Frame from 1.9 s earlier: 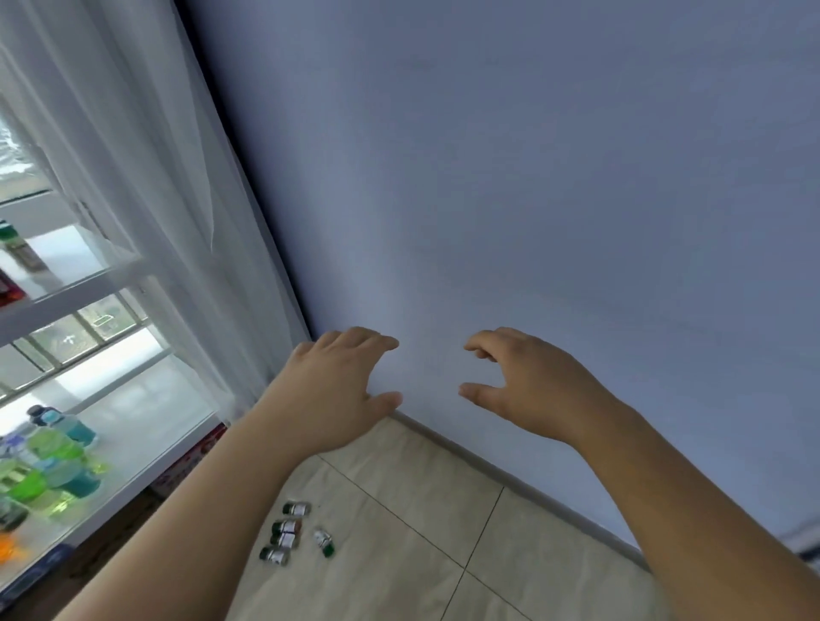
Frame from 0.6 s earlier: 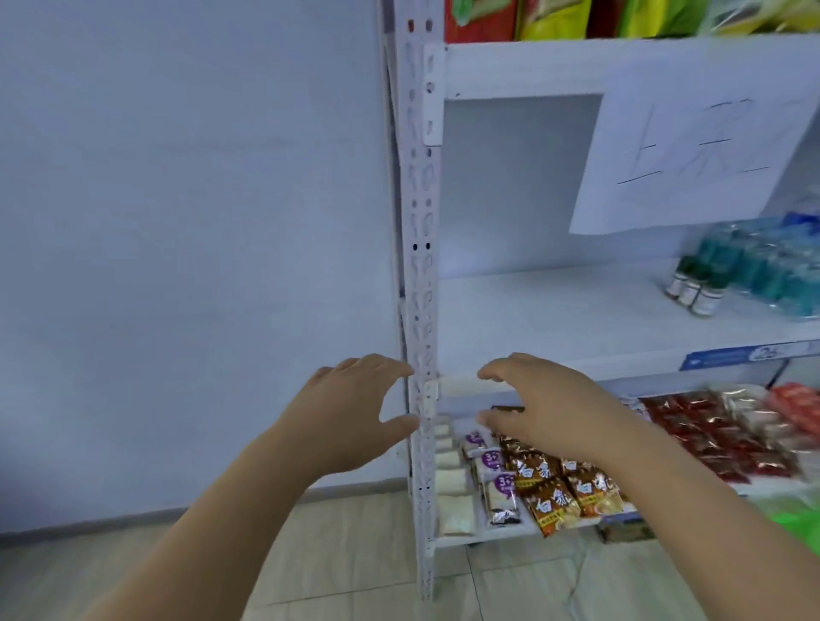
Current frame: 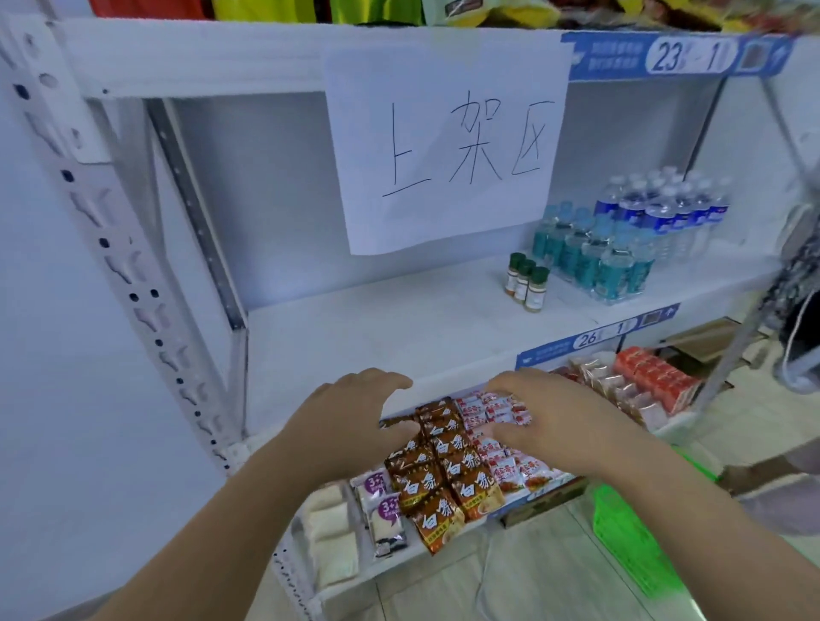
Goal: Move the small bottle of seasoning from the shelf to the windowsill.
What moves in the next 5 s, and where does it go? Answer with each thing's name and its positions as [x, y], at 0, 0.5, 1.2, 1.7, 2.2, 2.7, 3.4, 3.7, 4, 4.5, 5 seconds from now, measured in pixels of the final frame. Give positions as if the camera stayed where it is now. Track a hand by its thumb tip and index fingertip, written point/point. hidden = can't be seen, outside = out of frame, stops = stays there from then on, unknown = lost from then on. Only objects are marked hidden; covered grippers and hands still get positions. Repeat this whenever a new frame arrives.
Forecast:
small green-capped seasoning bottle: [536, 289] [536, 289] [539, 283] [526, 287] [506, 292] [493, 298] [325, 376] [115, 508] outside outside outside
small green-capped seasoning bottle: [524, 282] [524, 282] [524, 282] [524, 282] [521, 282] [512, 284] [379, 346] [205, 460] outside outside outside
left hand: [420, 417]/[415, 375] [502, 315]/[493, 300] [562, 273]/[533, 274] [541, 274]/[525, 276] [520, 278]/[511, 272] [506, 280]/[497, 276] [336, 350]/[321, 352] [120, 476]/[96, 480] outside outside unknown
right hand: [479, 424]/[481, 384] [552, 327]/[551, 304] [588, 278]/[581, 265] [569, 274]/[559, 264] [521, 275]/[525, 270] [513, 277]/[517, 274] [379, 334]/[370, 327] [194, 455]/[182, 439] outside outside outside

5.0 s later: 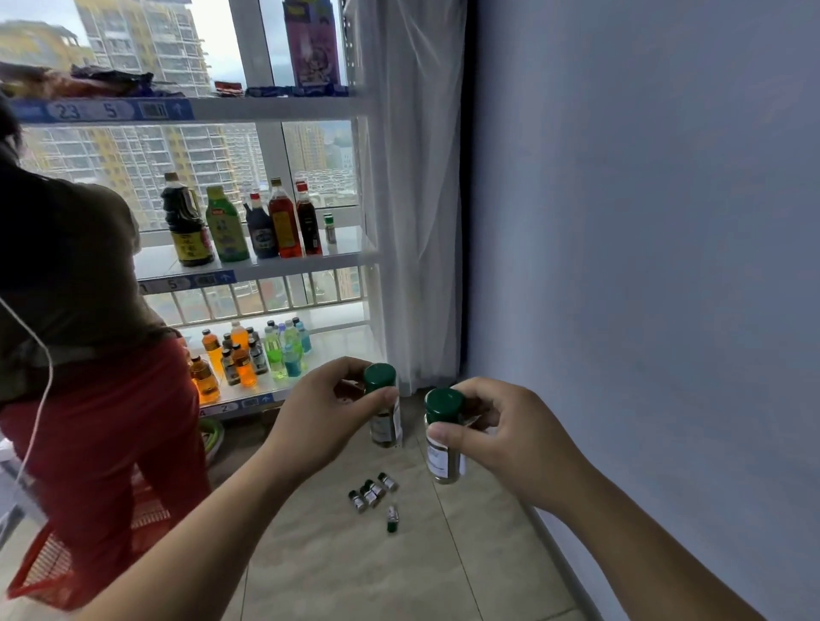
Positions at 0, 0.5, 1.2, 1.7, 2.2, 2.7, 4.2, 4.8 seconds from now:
small green-capped seasoning bottle: [383, 405] [347, 299] [350, 232] [342, 216] [331, 230] [330, 231] [328, 223] [328, 223]
small green-capped seasoning bottle: [445, 435] [381, 303] [368, 239] [356, 228] [350, 223] [348, 227] [331, 235] [331, 235]
left hand: [394, 392]/[383, 375] [354, 286]/[348, 282] [354, 225]/[351, 221] [344, 209]/[345, 205] [331, 223]/[331, 220] [333, 223]/[329, 219] [334, 187]/[334, 187] [331, 208]/[332, 205]
right hand: [430, 430]/[436, 404] [372, 294]/[379, 289] [363, 233]/[366, 230] [352, 224]/[353, 222] [346, 218]/[348, 219] [343, 221]/[345, 221] [326, 232]/[333, 230] [359, 222]/[362, 222]

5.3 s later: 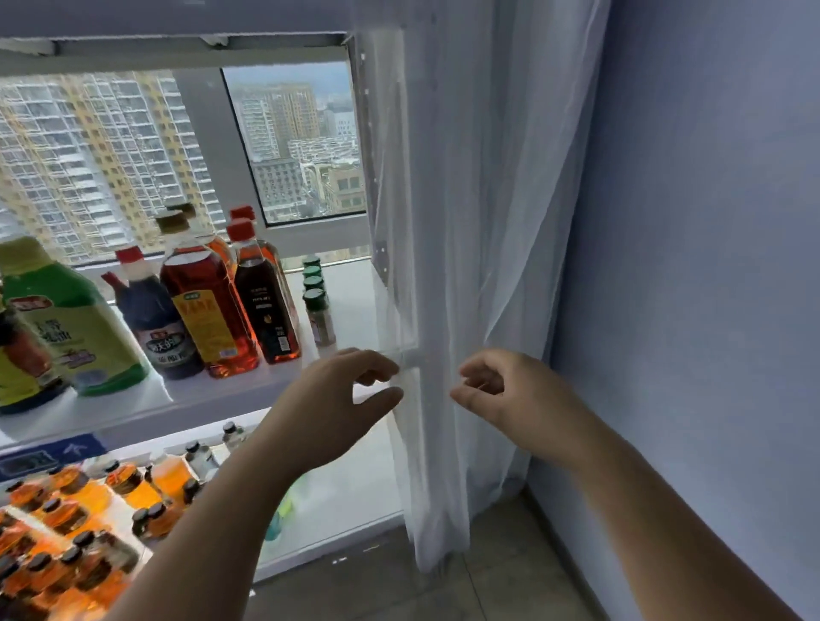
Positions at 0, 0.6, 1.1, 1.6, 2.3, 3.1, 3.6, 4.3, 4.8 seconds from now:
left hand: [398, 390]/[397, 370] outside unknown
right hand: [448, 387]/[456, 372] outside unknown

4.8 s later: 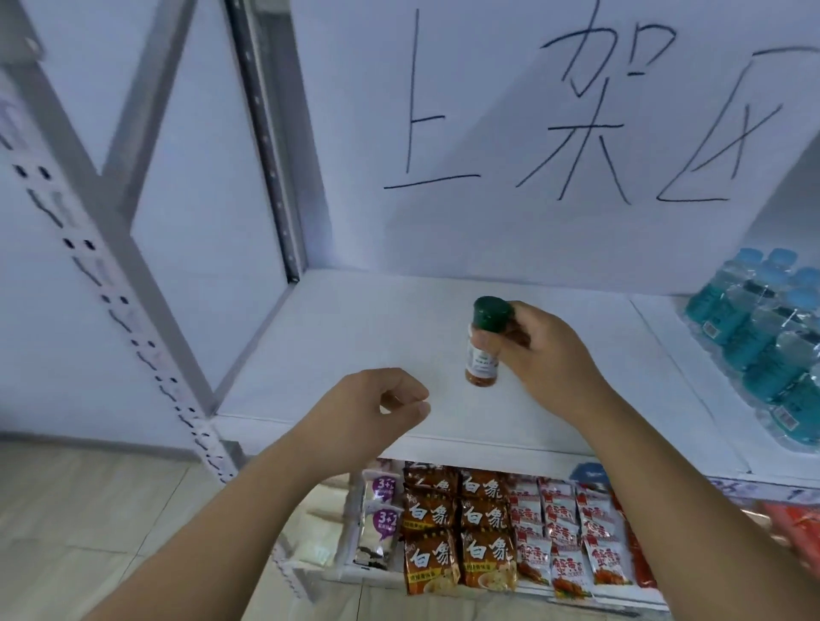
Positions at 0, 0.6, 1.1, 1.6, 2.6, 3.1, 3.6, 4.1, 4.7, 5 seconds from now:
small green-capped seasoning bottle: [486, 342] outside outside outside outside outside outside outside outside outside
left hand: [426, 401]/[425, 399] outside outside outside outside outside outside outside outside outside
right hand: [476, 334]/[479, 321] outside outside outside outside outside outside outside outside outside

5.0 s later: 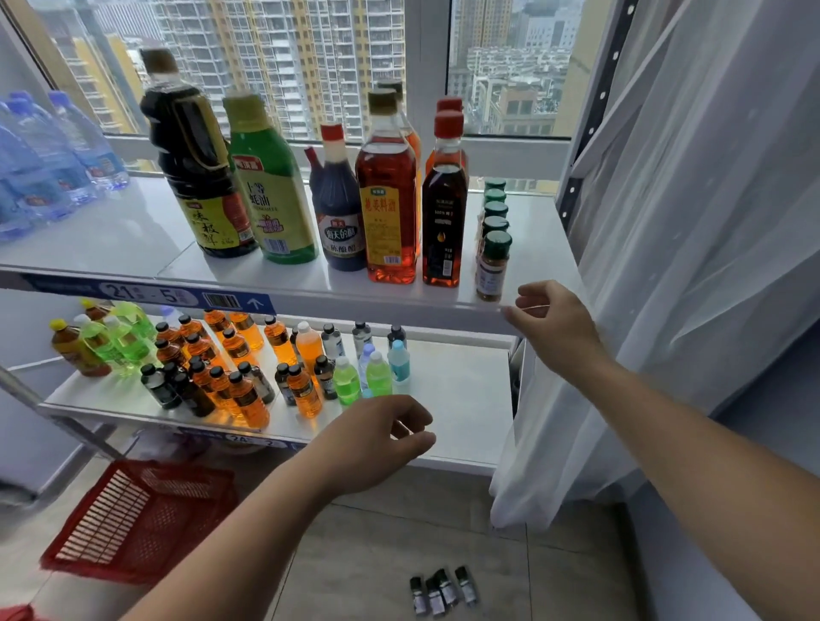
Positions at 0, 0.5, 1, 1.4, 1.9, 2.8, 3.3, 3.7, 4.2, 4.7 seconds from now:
small green-capped seasoning bottle: [419, 595] [419, 595] [419, 595] [419, 595] [419, 595] [412, 599] [407, 579] [397, 529] [376, 451] [406, 359]
small green-capped seasoning bottle: [434, 595] [434, 595] [434, 595] [434, 595] [434, 595] [434, 598] [425, 581] [417, 537] [419, 476] [469, 381]
left hand: [434, 429]/[433, 417] [419, 502]/[416, 497] [391, 555]/[390, 554] [393, 587]/[391, 588] [415, 612]/[417, 610] [418, 619]/[421, 606] [415, 590]/[399, 577] [407, 543]/[394, 516] [386, 463]/[371, 432] [418, 375]/[407, 331]
right hand: [503, 307]/[518, 293] [479, 468]/[486, 454] [445, 549]/[455, 539] [436, 590]/[447, 585] [451, 619]/[457, 620] [430, 612]/[425, 606] [418, 590]/[426, 563] [411, 550]/[414, 530] [408, 486]/[414, 461] [455, 395]/[463, 368]

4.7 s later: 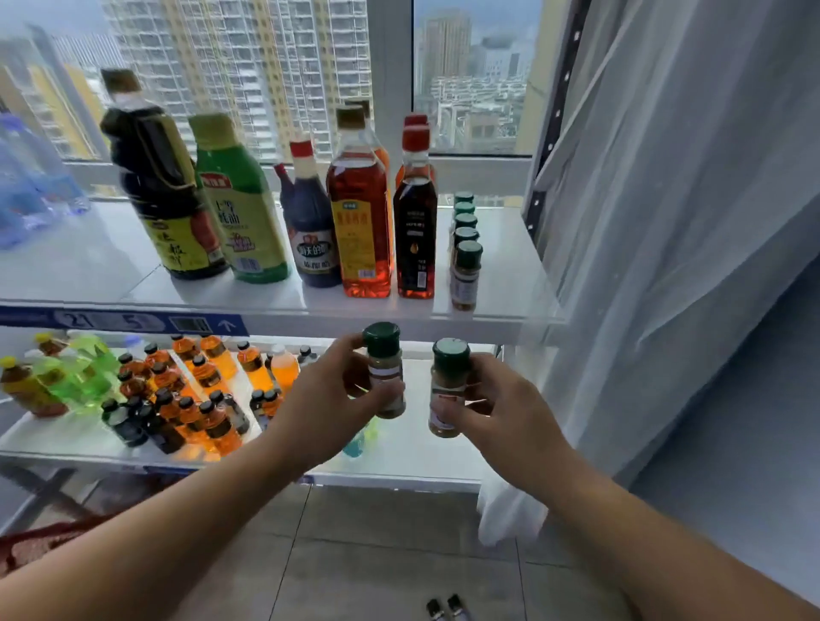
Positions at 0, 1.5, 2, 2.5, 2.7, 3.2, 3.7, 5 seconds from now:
small green-capped seasoning bottle: [384, 370] [514, 187] [504, 216] [493, 217] [494, 219] [489, 214] [487, 203] hidden
small green-capped seasoning bottle: [448, 388] [524, 233] [522, 239] [521, 241] [522, 242] [519, 238] [491, 237] hidden
left hand: [398, 385]/[384, 341] [517, 182]/[512, 172] [508, 214]/[499, 202] [498, 212]/[490, 195] [499, 214]/[490, 195] [497, 209]/[490, 189] [515, 160]/[532, 129] [519, 277]/[517, 264]
right hand: [436, 403]/[443, 375] [516, 239]/[524, 220] [514, 248]/[522, 228] [511, 251]/[520, 231] [512, 250]/[520, 230] [509, 244]/[518, 225] [480, 244]/[493, 230] [522, 295]/[530, 294]

